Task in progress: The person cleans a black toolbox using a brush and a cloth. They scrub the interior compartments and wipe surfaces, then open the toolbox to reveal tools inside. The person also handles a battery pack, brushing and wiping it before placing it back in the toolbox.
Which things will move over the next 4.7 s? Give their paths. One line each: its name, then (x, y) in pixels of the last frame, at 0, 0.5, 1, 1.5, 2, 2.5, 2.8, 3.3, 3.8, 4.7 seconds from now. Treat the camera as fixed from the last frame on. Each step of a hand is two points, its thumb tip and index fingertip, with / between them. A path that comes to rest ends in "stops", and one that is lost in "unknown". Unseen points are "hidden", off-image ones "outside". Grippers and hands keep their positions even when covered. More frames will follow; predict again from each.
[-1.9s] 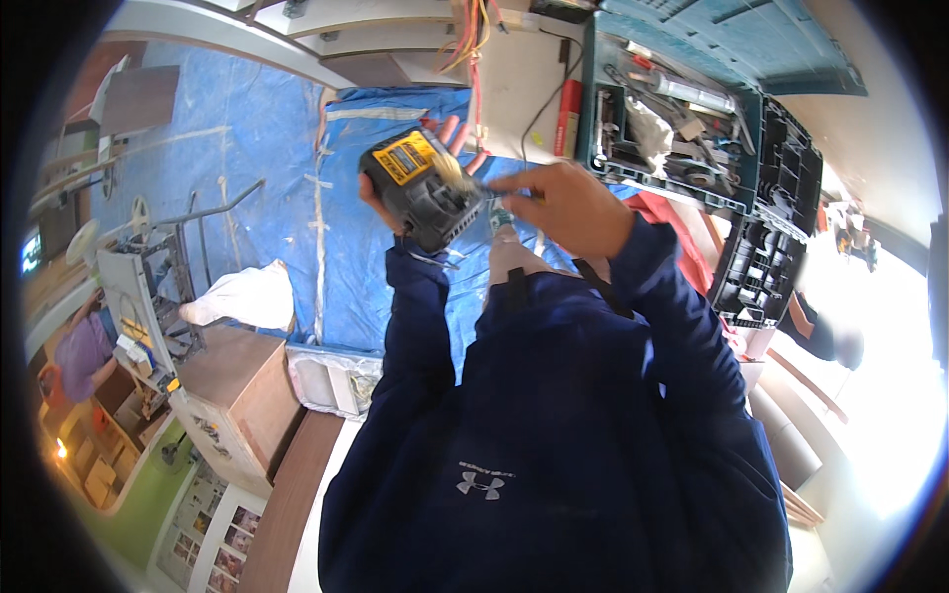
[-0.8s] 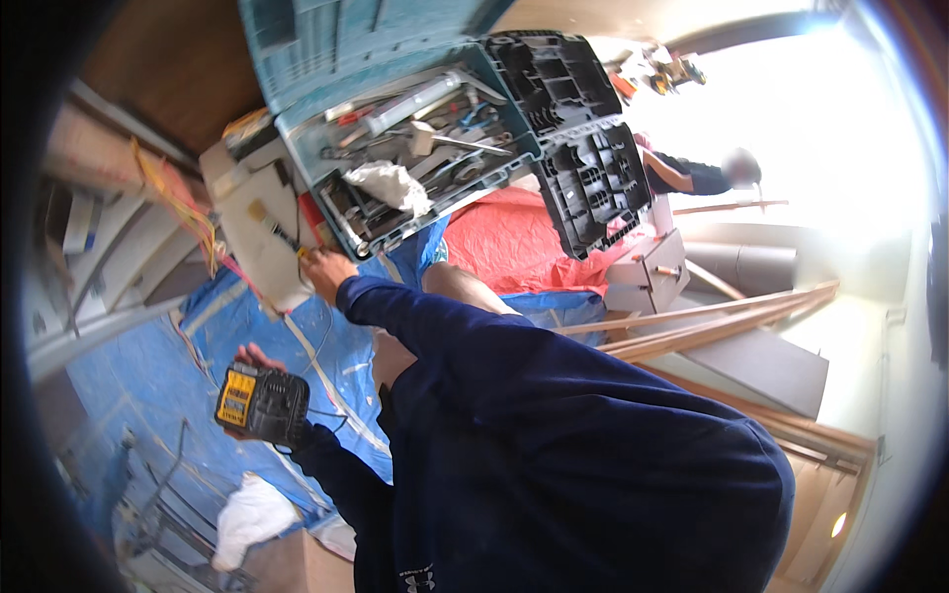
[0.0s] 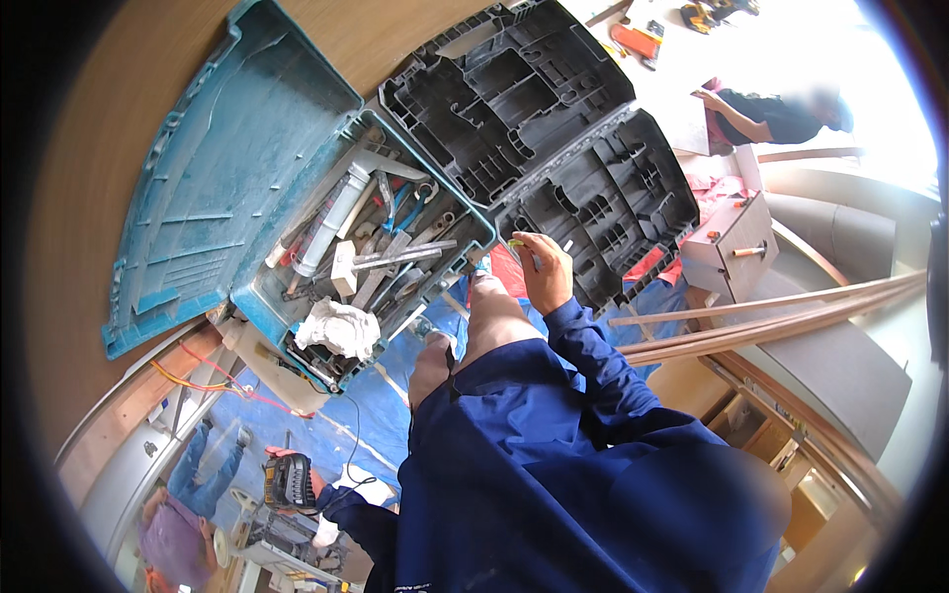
black and yellow battery charger: (291, 483) (313, 499) hidden hidden hidden hidden hidden (280, 461) (301, 476) (329, 492)
small green-tipped stick: (516, 245) (495, 207) (478, 181) (480, 198) (474, 296) (478, 331) (474, 328) (476, 322) (488, 247) (511, 182)
left hand: (272, 501)/(265, 448) (301, 526)/(289, 476) unknown
right hand: (519, 248)/(516, 236) (499, 212)/(494, 201) (485, 187)/(480, 175) (483, 207)/(482, 193) (478, 309)/(476, 293) (479, 346)/(485, 330) (474, 344)/(478, 328) (478, 332)/(482, 320) (496, 253)/(492, 240) (514, 188)/(514, 177)

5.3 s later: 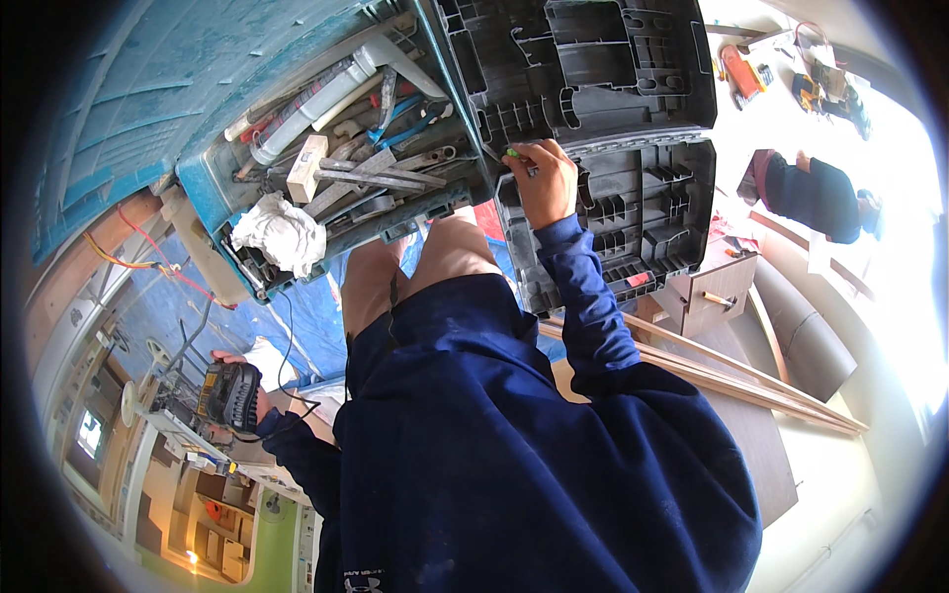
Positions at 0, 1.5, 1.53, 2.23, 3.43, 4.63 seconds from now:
black and yellow battery charger: (230, 394) (227, 387) (226, 386) (210, 377) (200, 337) (119, 454)
small paintbrush with yellow handle: hidden hidden hidden (211, 263) (175, 345) (134, 445)
crumpled white cloth: (279, 234) (279, 234) (279, 234) (279, 234) (279, 234) (154, 453)
left hand: (212, 427)/(213, 352) (210, 414)/(211, 345) (211, 414)/(211, 345) (196, 404)/(189, 345) (177, 349)/(185, 303) (120, 467)/(106, 450)
right hand: (511, 160)/(518, 144) (528, 179)/(528, 148) (525, 180)/(524, 149) (554, 162)/(558, 142) (210, 369)/(190, 360) (144, 438)/(136, 427)

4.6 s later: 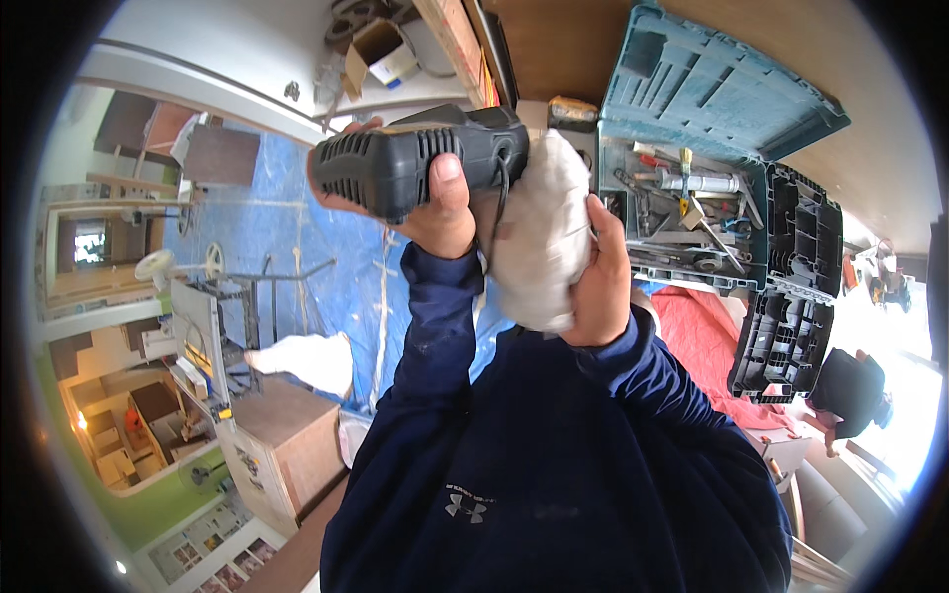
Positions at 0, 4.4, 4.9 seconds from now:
crumpled white cloth: (537, 230) (456, 238) (705, 207)
right hand: (593, 199)/(525, 184) (432, 250)/(448, 207) (693, 203)/(709, 195)

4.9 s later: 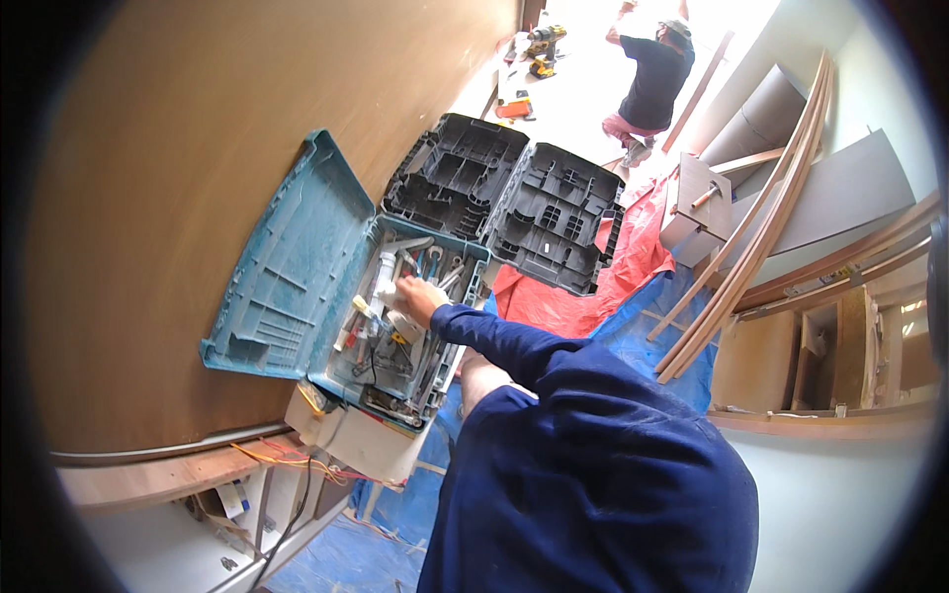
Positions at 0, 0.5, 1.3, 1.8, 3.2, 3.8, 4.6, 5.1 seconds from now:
black and yellow battery charger: hidden hidden (413, 267) (415, 235) hidden hidden hidden (516, 126)
crumpled white cloth: (400, 301) (417, 262) stops
right hand: (394, 312)/(391, 292) (460, 304)/(465, 267) (705, 285)/(709, 276) (678, 218)/(677, 212) (658, 129)/(654, 130) stops

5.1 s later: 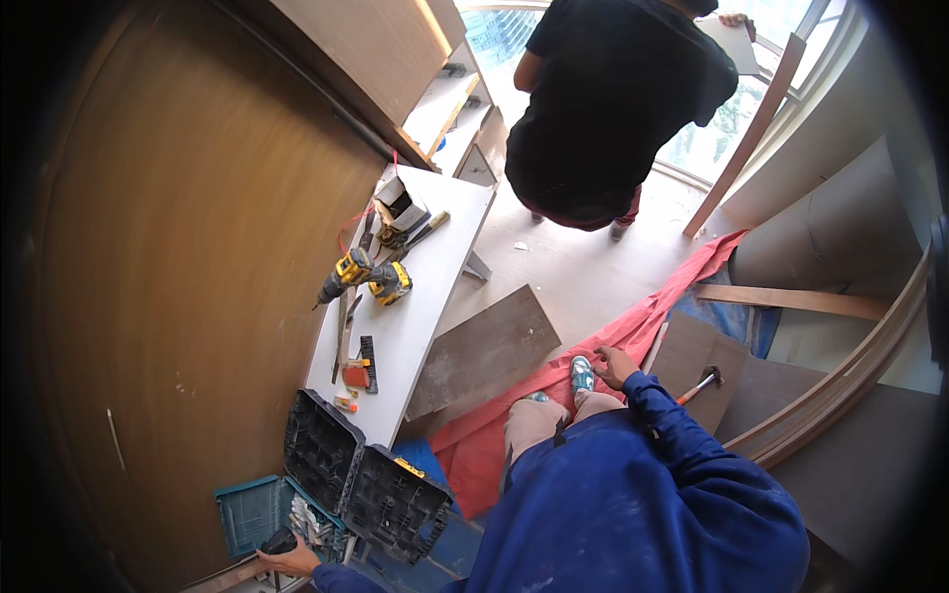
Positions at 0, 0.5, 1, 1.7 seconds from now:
black and yellow battery charger: (279, 543) (327, 455) (349, 444) (343, 436)
left hand: (290, 534)/(257, 547) (345, 464)/(309, 445) (359, 462)/(334, 428) (359, 461)/(326, 428)

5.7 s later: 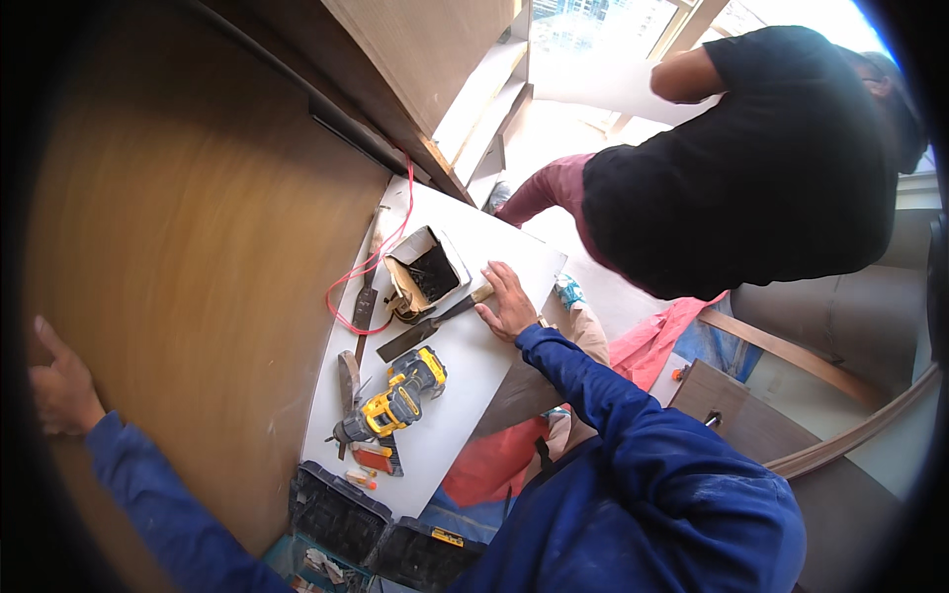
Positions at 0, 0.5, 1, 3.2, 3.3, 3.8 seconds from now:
black and yellow battery charger: (344, 511) (344, 511) (344, 511) (380, 442) (386, 442) (377, 469)
right hand: (477, 305)/(486, 270) (472, 306)/(482, 274) (467, 311)/(479, 273) (555, 568)/(560, 557) (546, 572)/(551, 562) (473, 566)/(476, 554)

